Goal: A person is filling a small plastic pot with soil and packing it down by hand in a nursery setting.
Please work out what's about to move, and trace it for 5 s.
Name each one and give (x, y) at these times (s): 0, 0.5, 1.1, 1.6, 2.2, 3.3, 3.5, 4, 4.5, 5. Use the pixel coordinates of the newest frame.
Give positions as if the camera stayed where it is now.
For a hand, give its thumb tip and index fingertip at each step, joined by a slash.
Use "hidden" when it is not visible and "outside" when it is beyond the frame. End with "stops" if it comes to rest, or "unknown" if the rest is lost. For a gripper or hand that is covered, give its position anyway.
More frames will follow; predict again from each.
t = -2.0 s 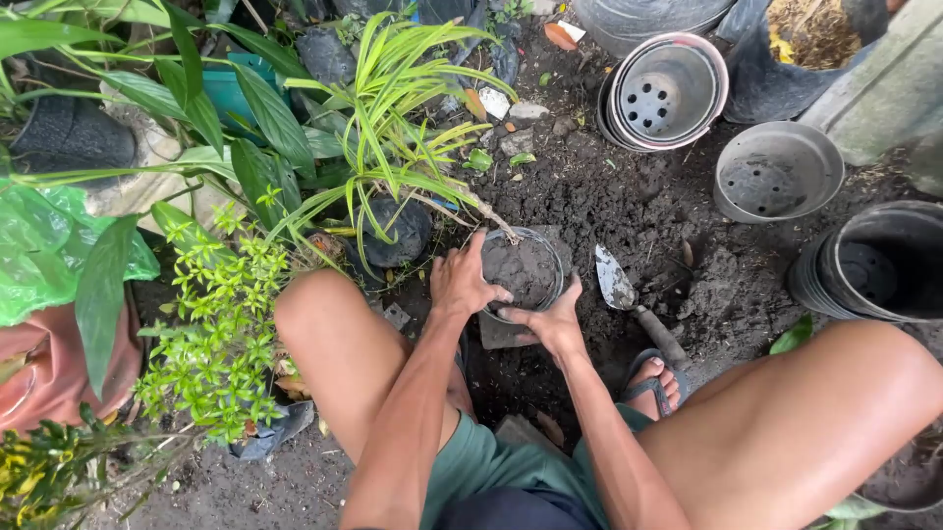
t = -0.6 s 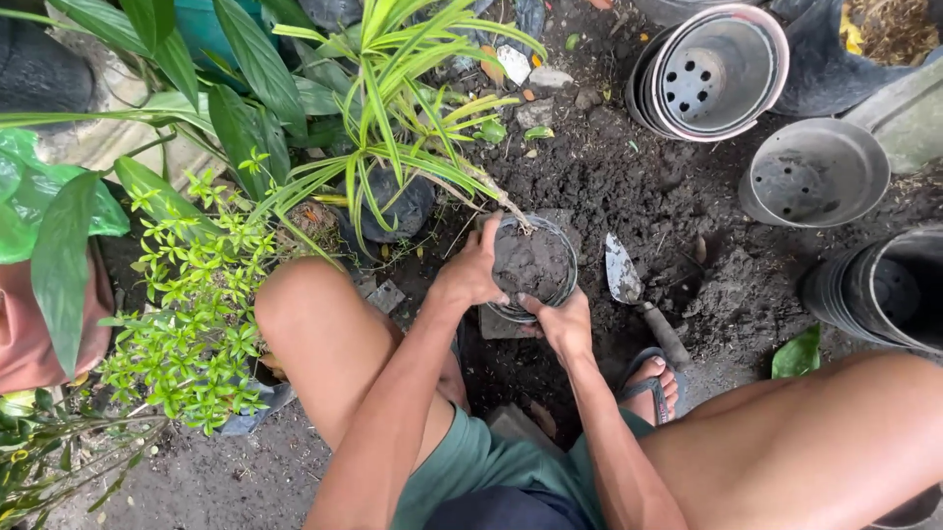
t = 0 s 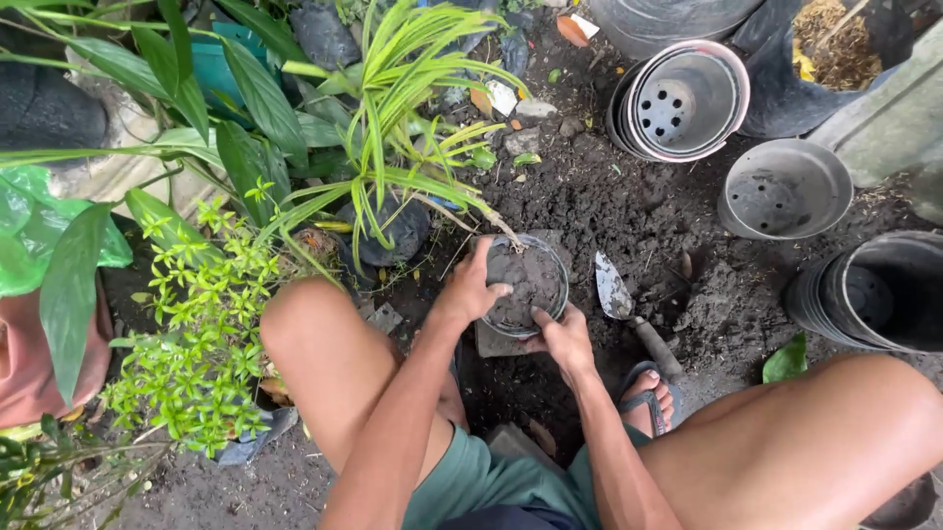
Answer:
left hand: (510, 291)/(495, 246) (517, 297)/(493, 243) (530, 300)/(502, 242) (555, 288)/(503, 244) (555, 301)/(502, 245) (543, 265)/(498, 240) (552, 271)/(496, 242) (561, 286)/(506, 236) (556, 293)/(507, 236) (498, 288)/(468, 252)
right hand: (533, 306)/(536, 307) (527, 299)/(536, 305) (537, 290)/(538, 297) (533, 307)/(533, 303) (528, 308)/(543, 296) (526, 311)/(544, 294) (526, 311)/(541, 294) (526, 310)/(540, 295) (532, 308)/(545, 292) (543, 286)/(551, 285)

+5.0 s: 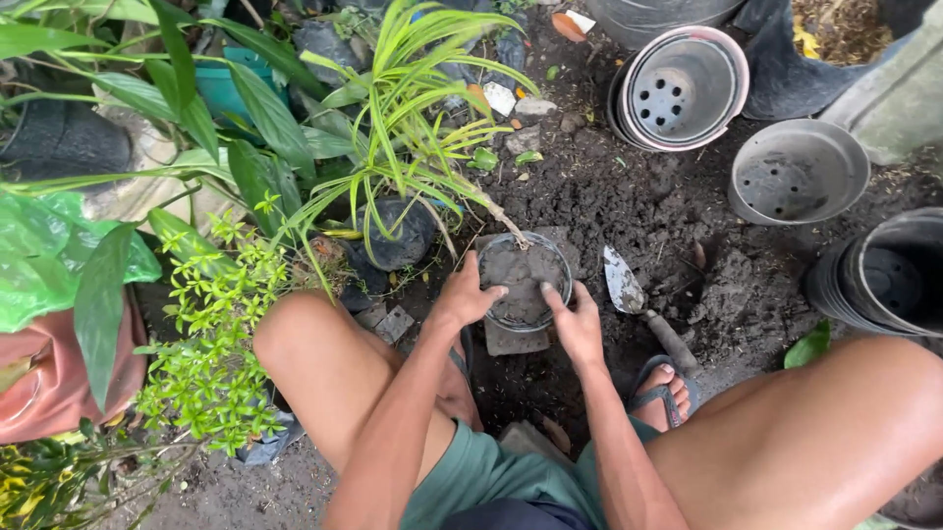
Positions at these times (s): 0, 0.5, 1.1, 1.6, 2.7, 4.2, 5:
left hand: (501, 286)/(471, 252) (499, 279)/(491, 265) (500, 279)/(484, 262) (514, 290)/(489, 266) (493, 259)/(473, 249) (463, 296)/(465, 293) (494, 307)/(470, 301)
right hand: (543, 282)/(554, 282) (514, 299)/(575, 250) (528, 272)/(563, 260) (515, 265)/(531, 250) (622, 258)/(623, 254) (522, 350)/(521, 316) (522, 339)/(519, 324)

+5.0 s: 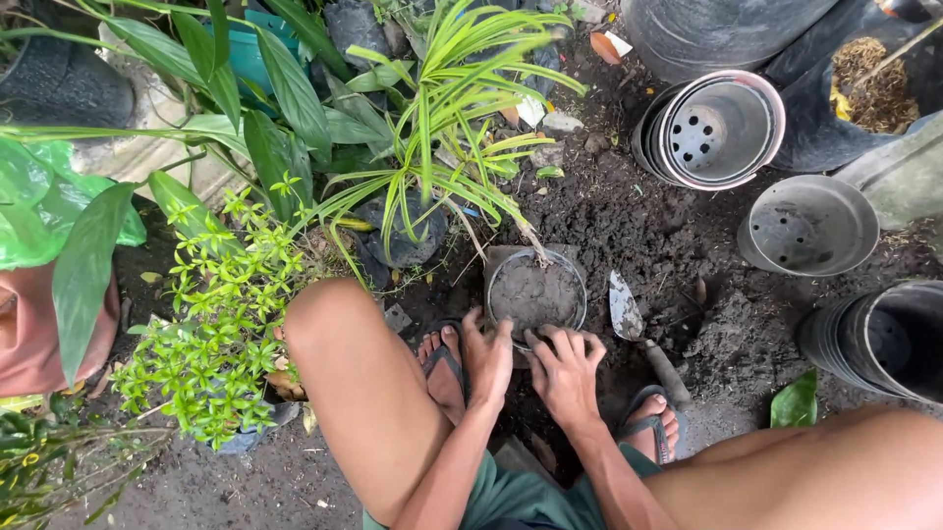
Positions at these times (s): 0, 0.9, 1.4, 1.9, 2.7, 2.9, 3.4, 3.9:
left hand: (507, 319)/(480, 308) (524, 332)/(524, 346) (524, 337)/(517, 335) (551, 335)/(527, 329) (524, 325)/(510, 330) (516, 310)/(506, 330) (540, 256)/(523, 250) (542, 266)/(525, 248)
right hand: (528, 353)/(527, 339) (532, 352)/(544, 336) (536, 356)/(551, 343) (546, 343)/(559, 340) (533, 349)/(543, 332) (529, 355)/(541, 327) (566, 294)/(603, 271) (562, 264)/(556, 266)

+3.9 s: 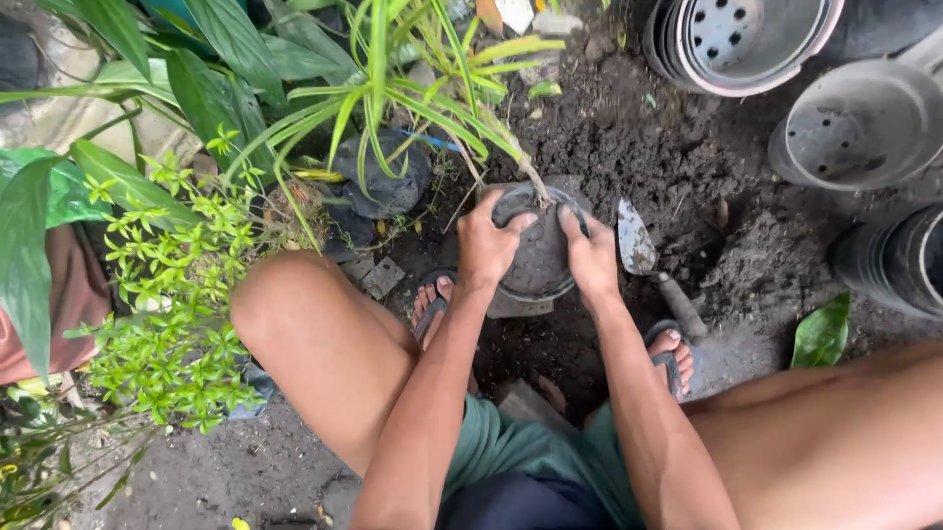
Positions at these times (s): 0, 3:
left hand: (535, 212)/(514, 192) (625, 254)/(652, 220)
right hand: (557, 209)/(552, 209) outside

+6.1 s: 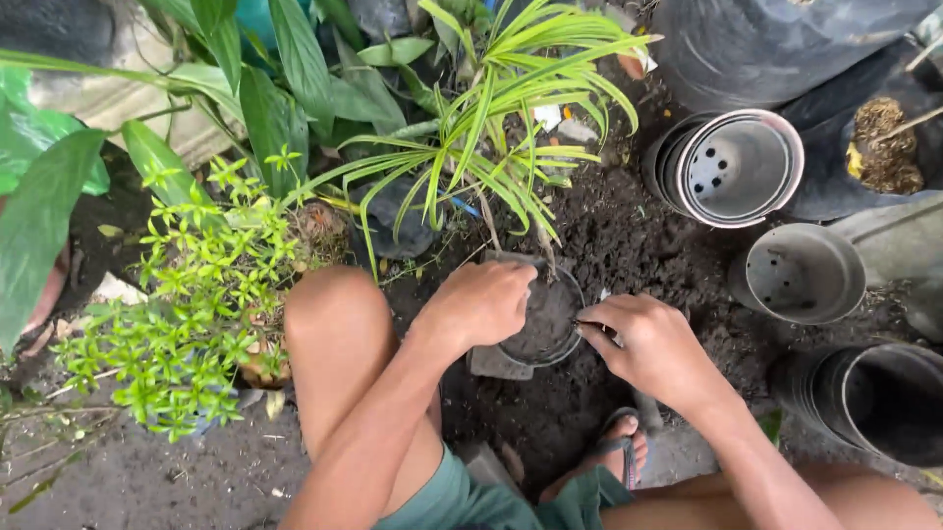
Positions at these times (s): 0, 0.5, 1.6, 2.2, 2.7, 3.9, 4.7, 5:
left hand: (519, 292)/(533, 273) (531, 293)/(538, 268) (515, 282)/(528, 260) (520, 279)/(531, 259) (524, 294)/(508, 313) (527, 314)/(534, 332) (698, 298)/(696, 268) (787, 321)/(841, 276)
right hand: (590, 327)/(582, 317) (594, 334)/(594, 323) (566, 311)/(546, 298) (552, 319)/(534, 304) (569, 329)/(546, 314) (680, 301)/(688, 285) (796, 334)/(768, 273) (625, 344)/(666, 326)

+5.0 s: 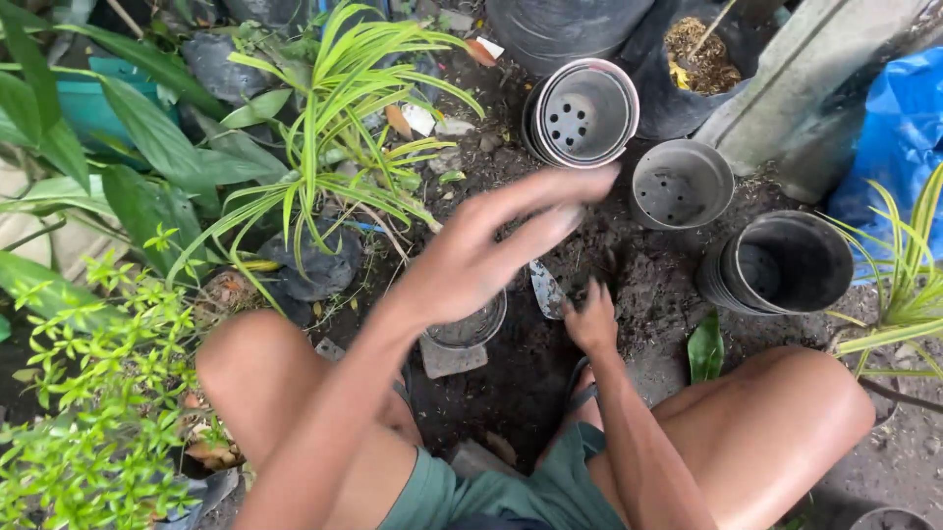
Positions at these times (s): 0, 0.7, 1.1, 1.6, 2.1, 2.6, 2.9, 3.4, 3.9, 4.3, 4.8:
metal garden trowel: (560, 309) (618, 281) (587, 293) (574, 305) (600, 286) (584, 274) (597, 289) (585, 314) (600, 296) (578, 300) (578, 300)
left hand: (569, 219)/(605, 170) (495, 280)/(499, 250) (492, 278)/(498, 247) (490, 285)/(497, 253) (482, 275)/(489, 244) (483, 270)/(489, 241) (477, 268)/(483, 239) (474, 275)/(480, 244) (471, 269)/(477, 238) stops
right hand: (564, 303)/(593, 273) (610, 324)/(643, 323) (593, 333)/(599, 337) (597, 350)/(602, 343) (633, 330)/(635, 338) (620, 321)/(636, 328) (628, 330)/(639, 338) (615, 348)/(627, 348) (626, 328)/(645, 329) (522, 321)/(546, 297) (527, 342)/(546, 320)

